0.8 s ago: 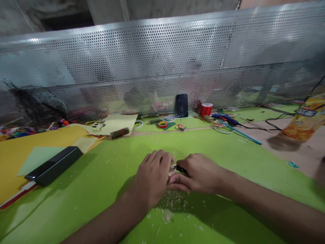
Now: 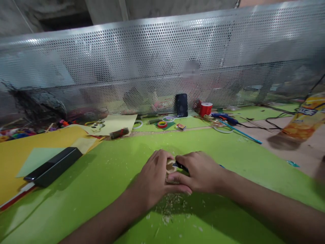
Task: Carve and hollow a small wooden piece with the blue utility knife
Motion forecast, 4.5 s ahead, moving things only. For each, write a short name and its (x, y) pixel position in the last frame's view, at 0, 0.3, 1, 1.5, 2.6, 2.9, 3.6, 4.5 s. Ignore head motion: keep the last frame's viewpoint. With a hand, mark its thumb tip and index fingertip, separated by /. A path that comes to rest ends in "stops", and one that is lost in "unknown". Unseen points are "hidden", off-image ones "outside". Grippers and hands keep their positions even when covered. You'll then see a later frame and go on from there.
small hollow wooden piece: (170, 167) (170, 168) (171, 169) (171, 168) (161, 174) (168, 171) (164, 180) (168, 177)
blue utility knife: (183, 167) (183, 168) (183, 170) (184, 171) (191, 170) (193, 175) (195, 180) (194, 187)
left hand: (189, 189)/(173, 162) (189, 183)/(173, 162) (190, 184)/(172, 164) (188, 186)/(174, 165) (167, 153)/(171, 162) (187, 189)/(180, 173) (182, 174)/(177, 177) (190, 187)/(182, 185)
right hand: (167, 175)/(181, 170) (168, 174)/(184, 174) (168, 174)/(185, 175) (167, 177)/(182, 174) (170, 195)/(186, 170) (176, 191)/(188, 175) (174, 191)/(191, 179) (171, 200)/(189, 185)

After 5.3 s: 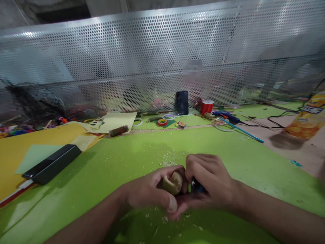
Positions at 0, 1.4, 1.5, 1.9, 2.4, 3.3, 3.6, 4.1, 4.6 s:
small hollow wooden piece: (172, 183) (166, 170) (165, 167) (164, 159) (162, 161) (165, 160) (167, 161) (167, 164) (167, 164)
blue utility knife: (198, 186) (192, 146) (189, 146) (185, 150) (181, 153) (182, 162) (182, 165) (181, 167) (181, 164)
left hand: (180, 211)/(185, 187) (164, 150)/(174, 155) (162, 148)/(173, 154) (166, 155)/(171, 152) (161, 148)/(167, 147) (184, 174)/(175, 152) (186, 173)/(175, 156) (185, 174)/(175, 161) (183, 171)/(173, 160)
right hand: (173, 202)/(194, 187) (177, 144)/(183, 142) (176, 145)/(177, 142) (176, 150)/(172, 138) (172, 156)/(176, 156) (184, 169)/(183, 164) (181, 170)/(183, 164) (179, 171)/(183, 165) (180, 168)/(184, 166)

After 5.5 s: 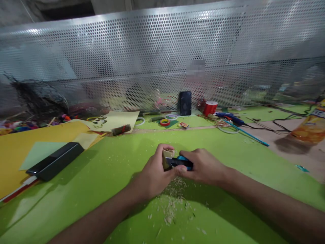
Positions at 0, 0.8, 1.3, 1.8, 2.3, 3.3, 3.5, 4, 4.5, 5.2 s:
small hollow wooden piece: (167, 159) (168, 161) (165, 156) (165, 157) (165, 157) (165, 158) (164, 157) (161, 154) (164, 156) (164, 158)
left hand: (183, 167)/(173, 151) (183, 164)/(175, 151) (182, 162)/(173, 146) (182, 161)/(173, 147) (180, 160)/(171, 147) (181, 160)/(172, 152) (179, 158)/(171, 151) (179, 157)/(168, 147) (183, 161)/(173, 149) (183, 162)/(174, 151)

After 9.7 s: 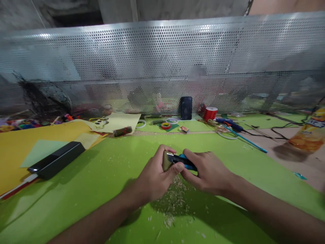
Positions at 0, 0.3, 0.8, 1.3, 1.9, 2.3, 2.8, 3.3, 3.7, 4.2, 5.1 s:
left hand: (182, 164)/(176, 156) (181, 159)/(174, 157) (182, 166)/(174, 153) (182, 161)/(175, 155) (181, 159)/(173, 155) (181, 161)/(169, 149) (181, 162)/(173, 151) (182, 162)/(170, 150) (180, 160)/(169, 152) (181, 161)/(167, 148) (181, 159)/(168, 152)

